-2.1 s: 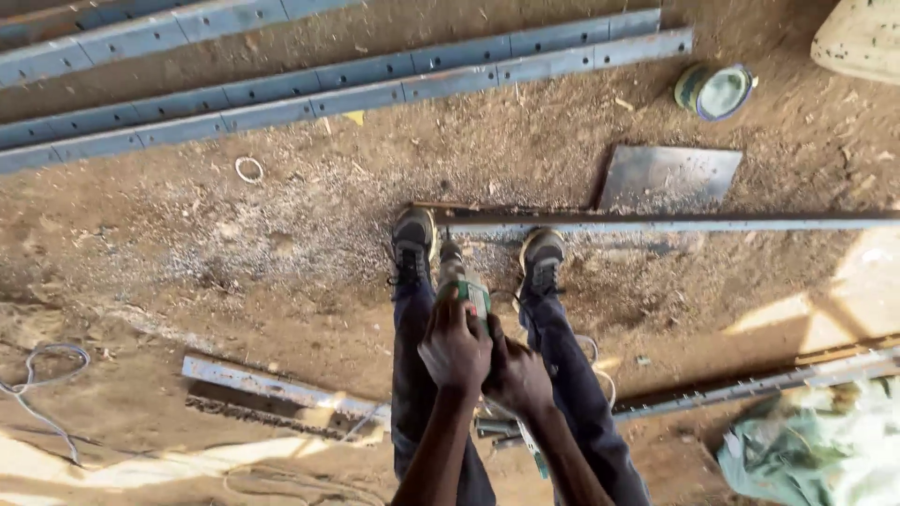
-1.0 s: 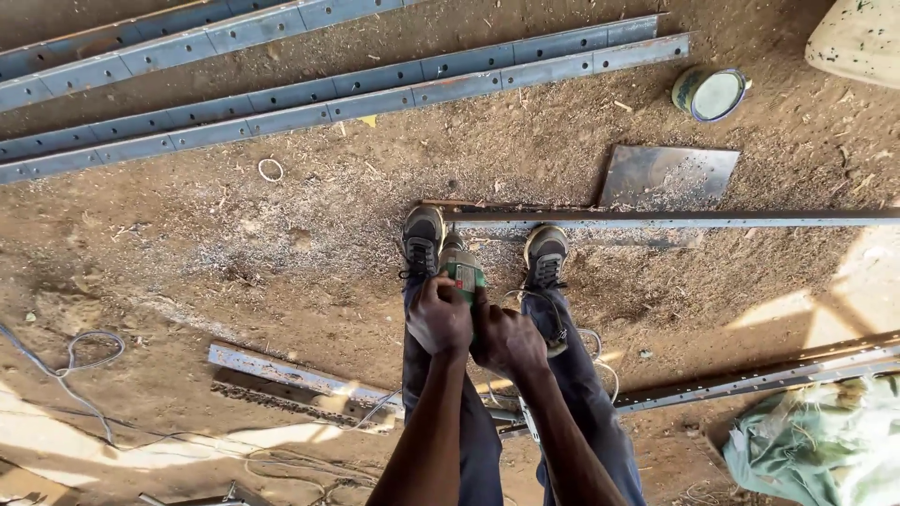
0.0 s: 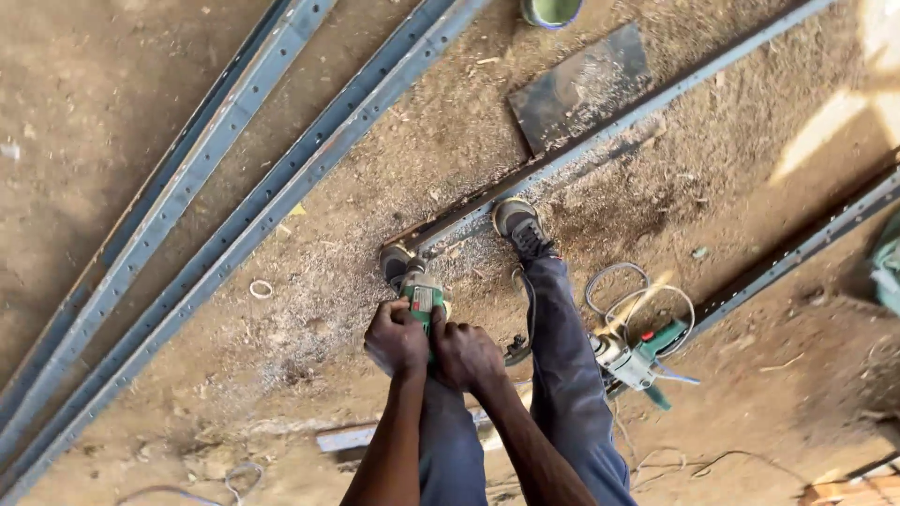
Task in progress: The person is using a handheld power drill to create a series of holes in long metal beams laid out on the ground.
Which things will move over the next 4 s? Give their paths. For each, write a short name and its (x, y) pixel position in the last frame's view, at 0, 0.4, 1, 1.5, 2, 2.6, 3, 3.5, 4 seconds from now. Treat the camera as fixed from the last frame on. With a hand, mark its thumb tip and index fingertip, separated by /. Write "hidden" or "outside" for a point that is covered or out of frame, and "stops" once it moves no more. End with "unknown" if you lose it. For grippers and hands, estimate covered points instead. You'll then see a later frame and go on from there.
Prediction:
left hand: (393, 313)/(409, 310) (396, 303)/(410, 303) (431, 307)/(434, 306) (392, 334)/(405, 328) (434, 322)/(428, 327) (424, 307)/(421, 310) (401, 328)/(414, 318) (396, 318)/(412, 311) (391, 315)/(402, 310)
right hand: (437, 352)/(438, 309) (432, 358)/(441, 306) (432, 371)/(458, 317) (437, 369)/(440, 339) (461, 371)/(450, 347) (463, 352)/(437, 301) (454, 362)/(439, 314) (451, 366)/(448, 310) (438, 360)/(440, 307)

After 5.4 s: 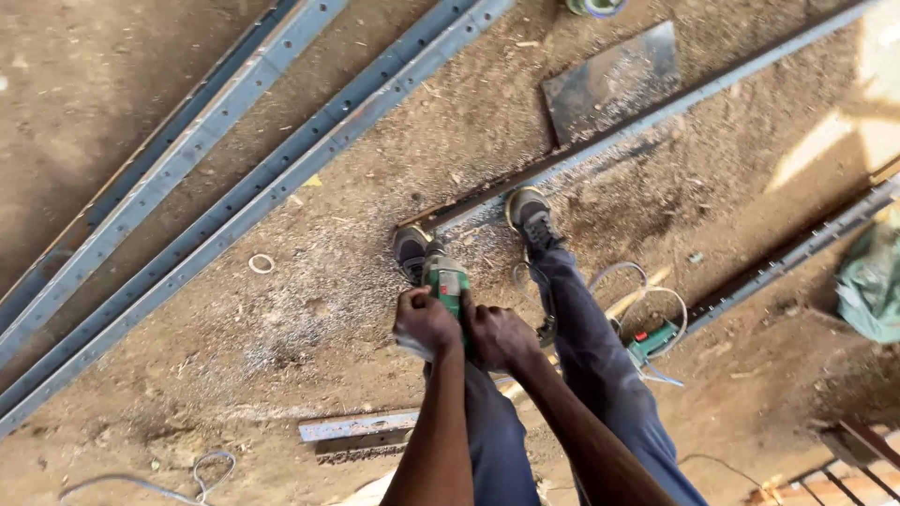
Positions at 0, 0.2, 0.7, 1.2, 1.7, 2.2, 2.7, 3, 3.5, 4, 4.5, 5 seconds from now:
right hand: (469, 342)/(466, 307) (479, 341)/(469, 288) (475, 340)/(465, 299) (475, 330)/(468, 284) (474, 336)/(470, 287) (473, 336)/(471, 288) (471, 335)/(467, 286) (474, 336)/(468, 291) (467, 340)/(471, 310) (468, 349)/(467, 304) (469, 346)/(465, 289) (468, 338)/(466, 288)

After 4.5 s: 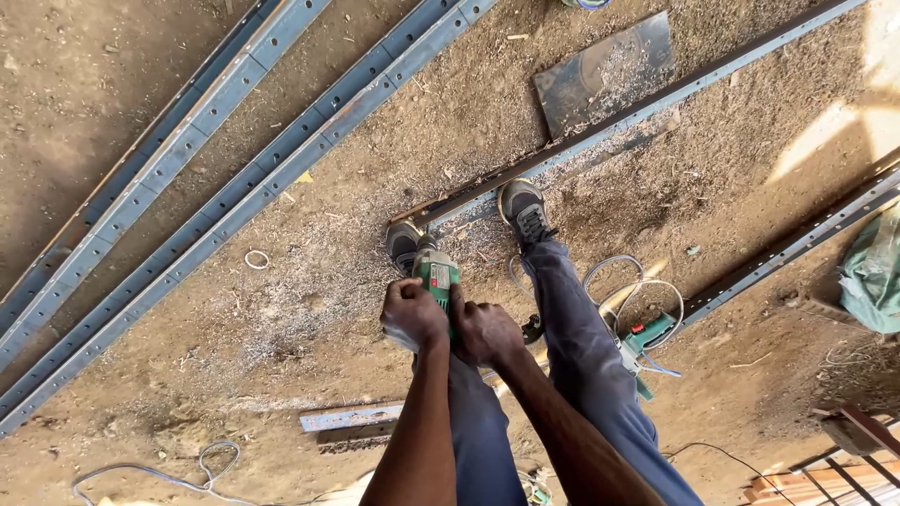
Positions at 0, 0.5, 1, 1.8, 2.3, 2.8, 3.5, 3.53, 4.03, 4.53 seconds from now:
green power drill: (437, 281) (437, 282) (437, 281) (444, 286) (442, 287) (443, 289) (548, 344) (550, 343) (541, 380) (470, 442)
left hand: (404, 293)/(418, 285) (403, 295)/(417, 287) (407, 298)/(419, 289) (415, 300)/(428, 292) (410, 302)/(422, 295) (412, 299)/(424, 294) (485, 381)/(491, 369) (486, 384)/(492, 371) (464, 374)/(470, 361) (401, 408)/(419, 404)
right hand: (457, 343)/(453, 286) (455, 335)/(453, 285) (463, 336)/(456, 284) (470, 346)/(462, 292) (471, 338)/(459, 291) (474, 346)/(462, 290) (551, 380)/(548, 370) (551, 380)/(549, 370) (576, 411)/(560, 401) (562, 397)/(549, 395)

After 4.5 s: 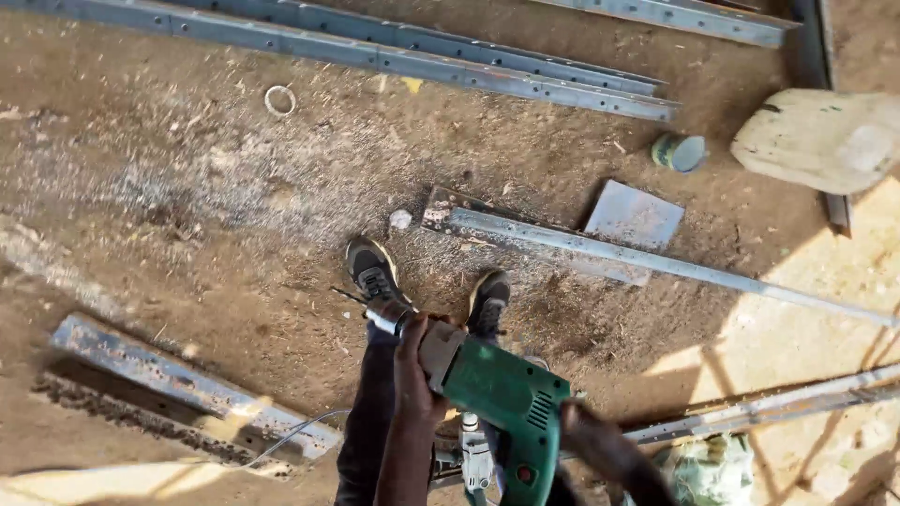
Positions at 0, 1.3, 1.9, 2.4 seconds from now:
green power drill: (492, 389) (456, 378) (431, 367) (451, 369)
long narrow steel angle beam: (647, 260) (616, 269) (550, 247) (550, 247)
left hand: (426, 315)/(449, 323) (396, 337)/(416, 340) (379, 328)/(402, 327) (393, 324)/(414, 323)
right hand: (578, 401)/(547, 401) (496, 239)/(506, 246) (434, 183)/(418, 172) (519, 334)/(512, 341)

